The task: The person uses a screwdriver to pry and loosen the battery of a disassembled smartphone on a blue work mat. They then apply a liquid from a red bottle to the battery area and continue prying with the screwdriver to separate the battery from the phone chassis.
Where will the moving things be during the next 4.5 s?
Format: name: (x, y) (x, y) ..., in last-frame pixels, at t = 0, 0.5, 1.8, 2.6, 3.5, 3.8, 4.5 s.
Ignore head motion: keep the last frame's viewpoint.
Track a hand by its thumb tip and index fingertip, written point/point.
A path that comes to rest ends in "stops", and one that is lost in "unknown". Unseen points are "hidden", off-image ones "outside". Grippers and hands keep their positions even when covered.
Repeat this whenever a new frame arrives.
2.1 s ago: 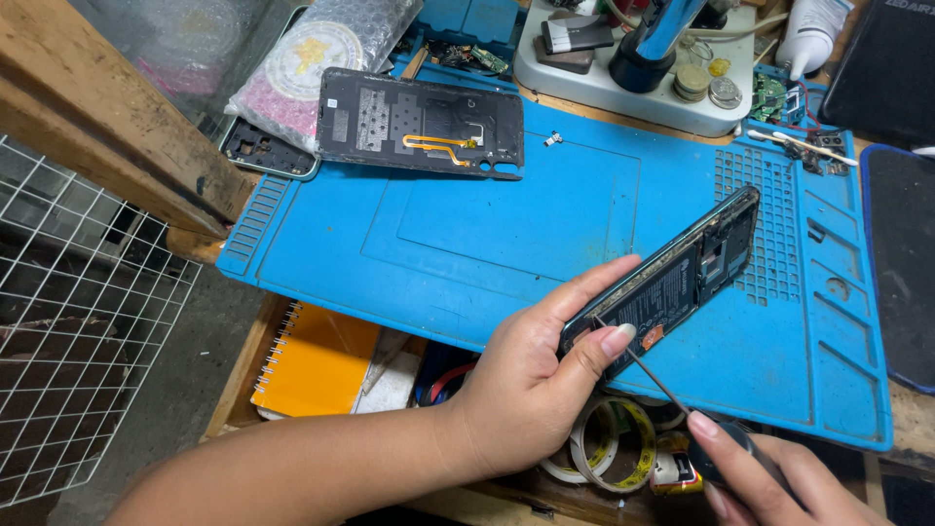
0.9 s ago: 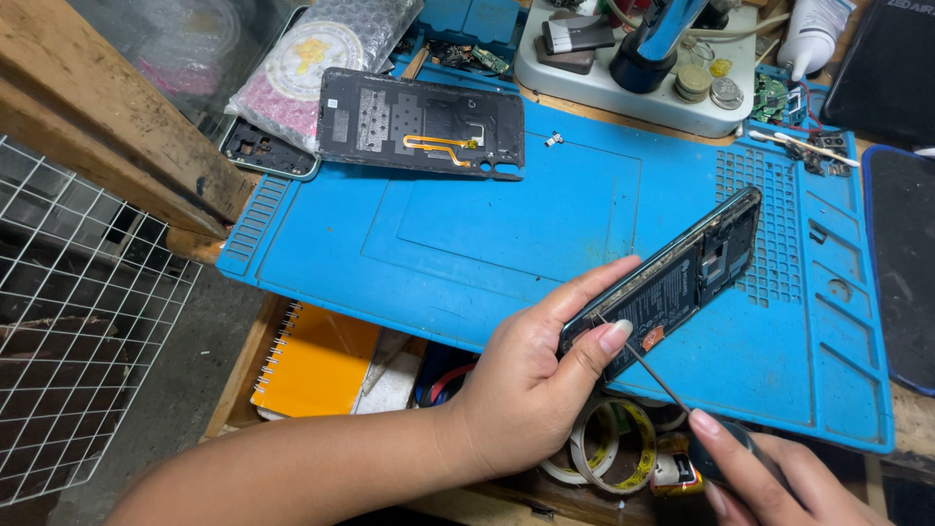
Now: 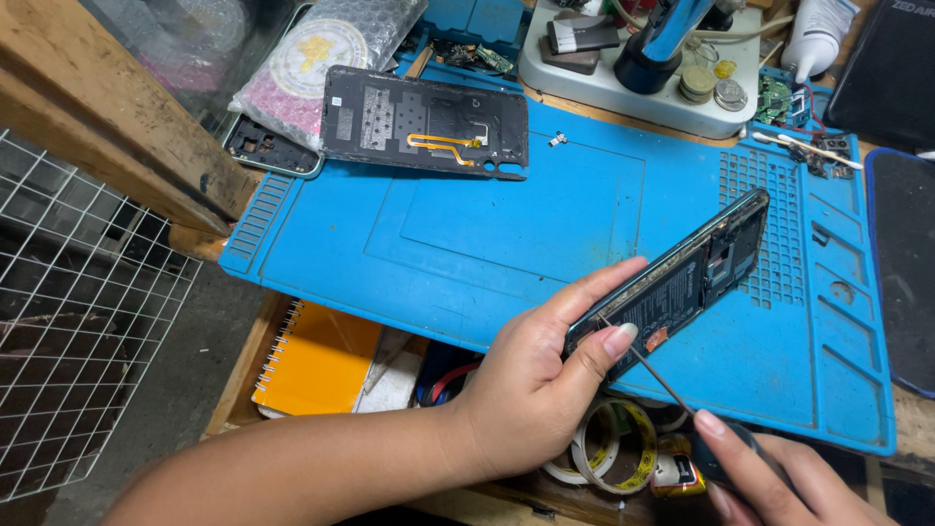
opened smartphone with exposed battery: (669, 288) (669, 288) (661, 288) (663, 284) (636, 287) (612, 283) (620, 291)
black electric screwdriver with long thin bit: (728, 447) (730, 449) (758, 467) (756, 467) (837, 466) outside outside
left hand: (628, 334)/(640, 265) (629, 335)/(641, 266) (622, 341)/(640, 268) (624, 345)/(639, 264) (608, 327)/(622, 258) (611, 309)/(603, 235) (610, 411)/(613, 251)
right hand: (713, 484)/(705, 424) (712, 485)/(710, 424) (742, 479)/(768, 390) (748, 476)/(775, 394) (814, 468)/(881, 392) outside outside

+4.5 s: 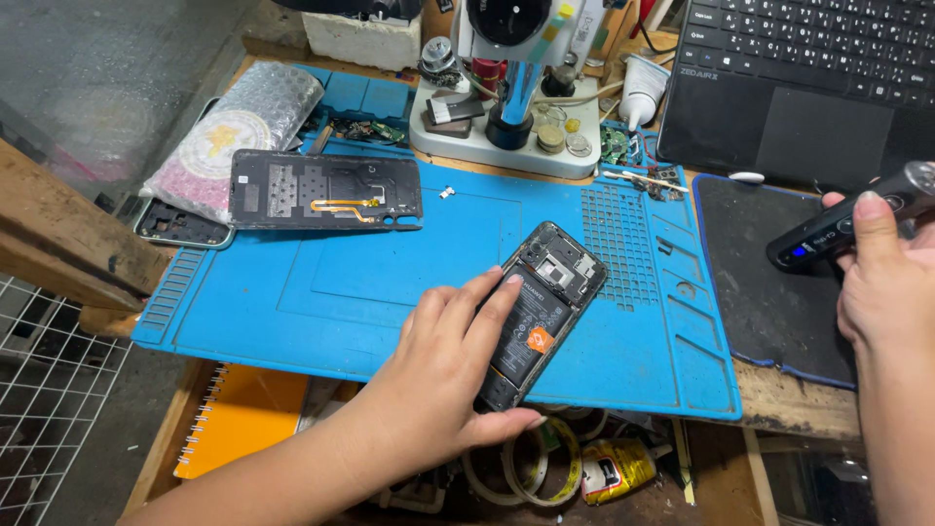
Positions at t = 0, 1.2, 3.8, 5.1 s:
opened smartphone with exposed battery: (532, 316) (545, 338) (551, 352) (553, 302)
black electric screwdriver with long thin bit: (865, 213) (799, 245) stops
red bottle with white nozzle: hidden hidden (814, 200) (791, 295)
wooden drawer of supplies: (460, 459) (412, 425) (458, 456) (449, 469)
left hand: (531, 425)/(507, 280) (521, 418)/(517, 297) (469, 482)/(473, 456) (536, 414)/(465, 318)

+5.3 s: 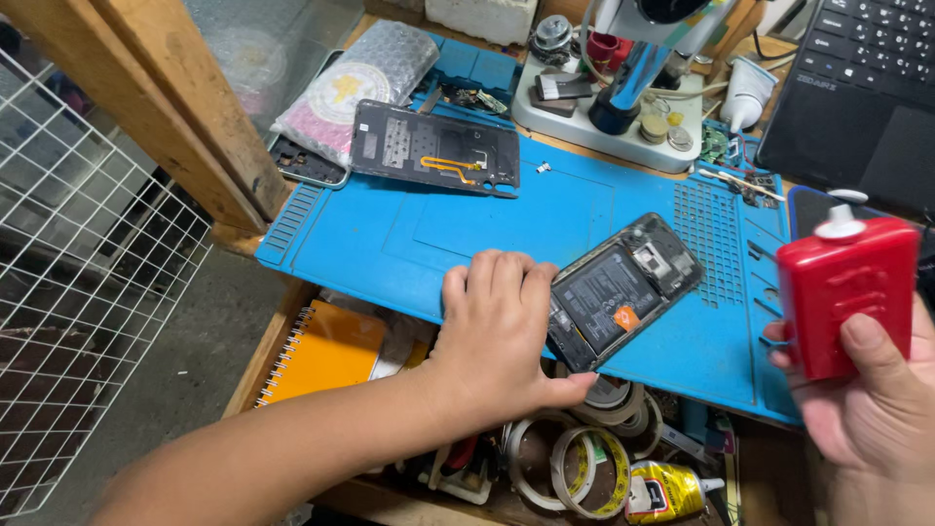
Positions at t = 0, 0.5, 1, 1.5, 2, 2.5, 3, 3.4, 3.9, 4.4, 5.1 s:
red bottle with white nozzle: (850, 297) (712, 288) (705, 273) (742, 246) (766, 223) (777, 216) (769, 230) (685, 276) (671, 281) (679, 311) (696, 351)
left hand: (586, 384)/(545, 272) (596, 398)/(576, 275) (599, 402)/(576, 276) (596, 401)/(576, 276) (593, 400)/(573, 276) (593, 398)/(572, 274) (594, 400)/(570, 273) (595, 400)/(572, 274) (593, 400)/(570, 273) (594, 400)/(571, 272) (586, 401)/(566, 272)
right hand: (858, 328)/(850, 288) (737, 281)/(759, 220) (714, 272)/(763, 198) (751, 243)/(798, 178) (780, 213)/(827, 154) (792, 204)/(840, 147) (806, 213)/(814, 169) (704, 271)/(728, 202) (682, 281)/(717, 202) (690, 315)/(728, 231) (705, 359)/(740, 269)

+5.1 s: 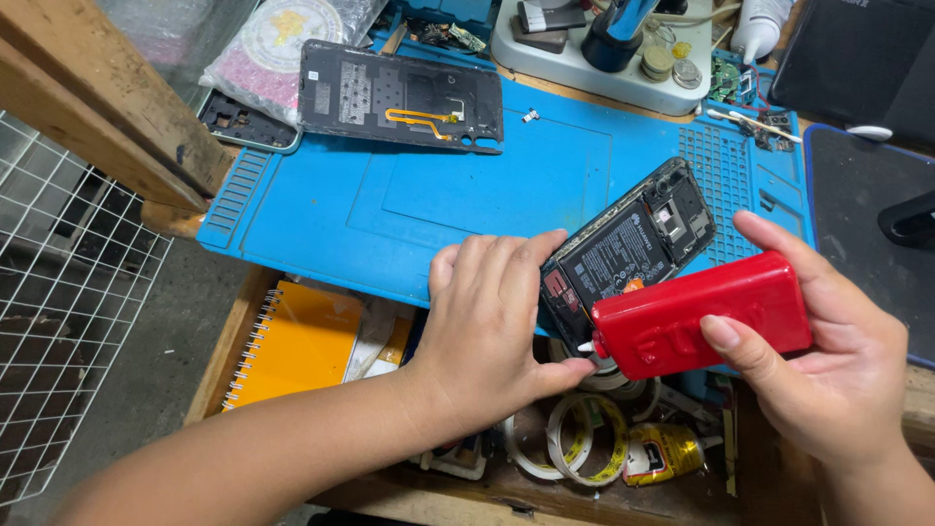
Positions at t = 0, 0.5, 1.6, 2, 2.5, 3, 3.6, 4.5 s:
red bottle with white nozzle: (700, 316) (723, 323) (775, 294) (801, 276) (820, 262) (842, 248) (845, 226) (820, 172)
right hand: (710, 324)/(750, 223) (737, 330)/(781, 238) (784, 300)/(842, 228) (809, 279)/(866, 218) (831, 259)/(894, 205) (851, 242)/(923, 191) (853, 219)/(926, 166) (831, 163)/(894, 119)

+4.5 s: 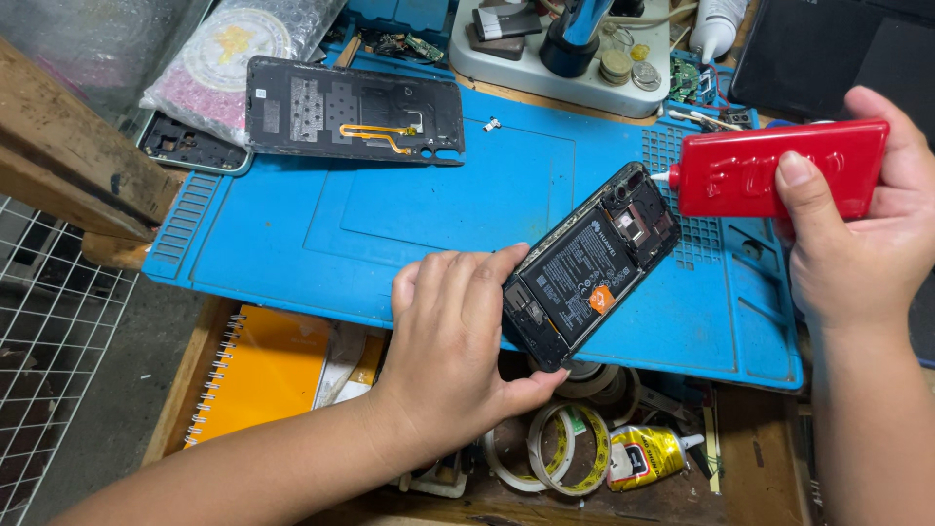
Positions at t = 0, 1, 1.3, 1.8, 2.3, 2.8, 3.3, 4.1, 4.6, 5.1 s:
black electric screwdriver with long thin bit: (913, 198) (913, 198) (913, 198) (913, 198) (913, 198) outside (753, 401) (720, 402) stops
red bottle with white nozzle: (779, 171) outside outside outside (917, 156) stops
left hand: (555, 376)/(516, 249) (548, 373)/(509, 246) (540, 369)/(500, 244) (532, 361)/(501, 235) (542, 364)/(505, 240) (542, 368)/(511, 246) (557, 380)/(533, 251) (558, 379)/(540, 253) stops
right hand: (792, 159)/(850, 113) outside outside outside outside outside (752, 387)/(784, 322) (714, 416)/(708, 351) stops

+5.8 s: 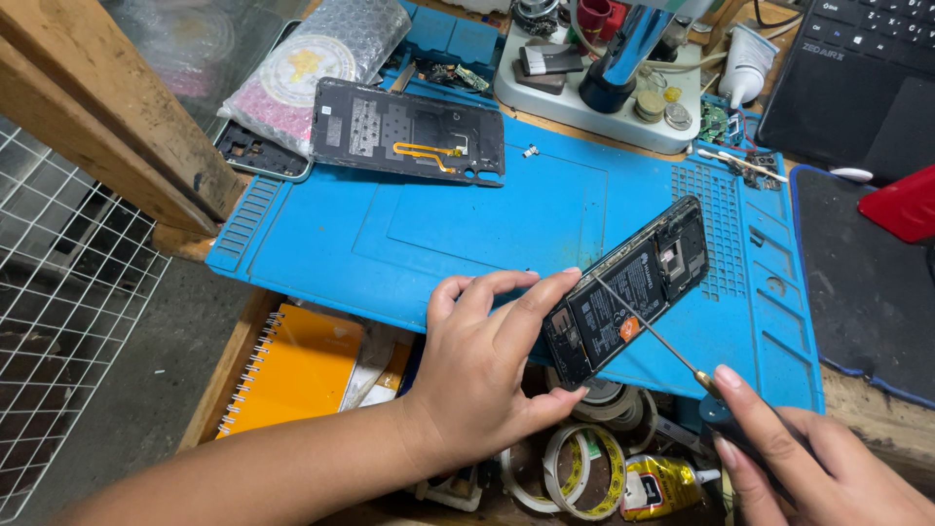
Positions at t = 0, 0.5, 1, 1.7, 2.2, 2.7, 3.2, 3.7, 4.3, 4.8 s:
right hand: (725, 452)/(723, 386) (724, 456)/(720, 387) (729, 448)/(729, 378) (729, 451)/(727, 382) (728, 448)/(726, 378) (731, 447)/(728, 377) (727, 443)/(727, 374) (737, 436)/(741, 368) (733, 449)/(732, 379) (732, 447)/(729, 375)

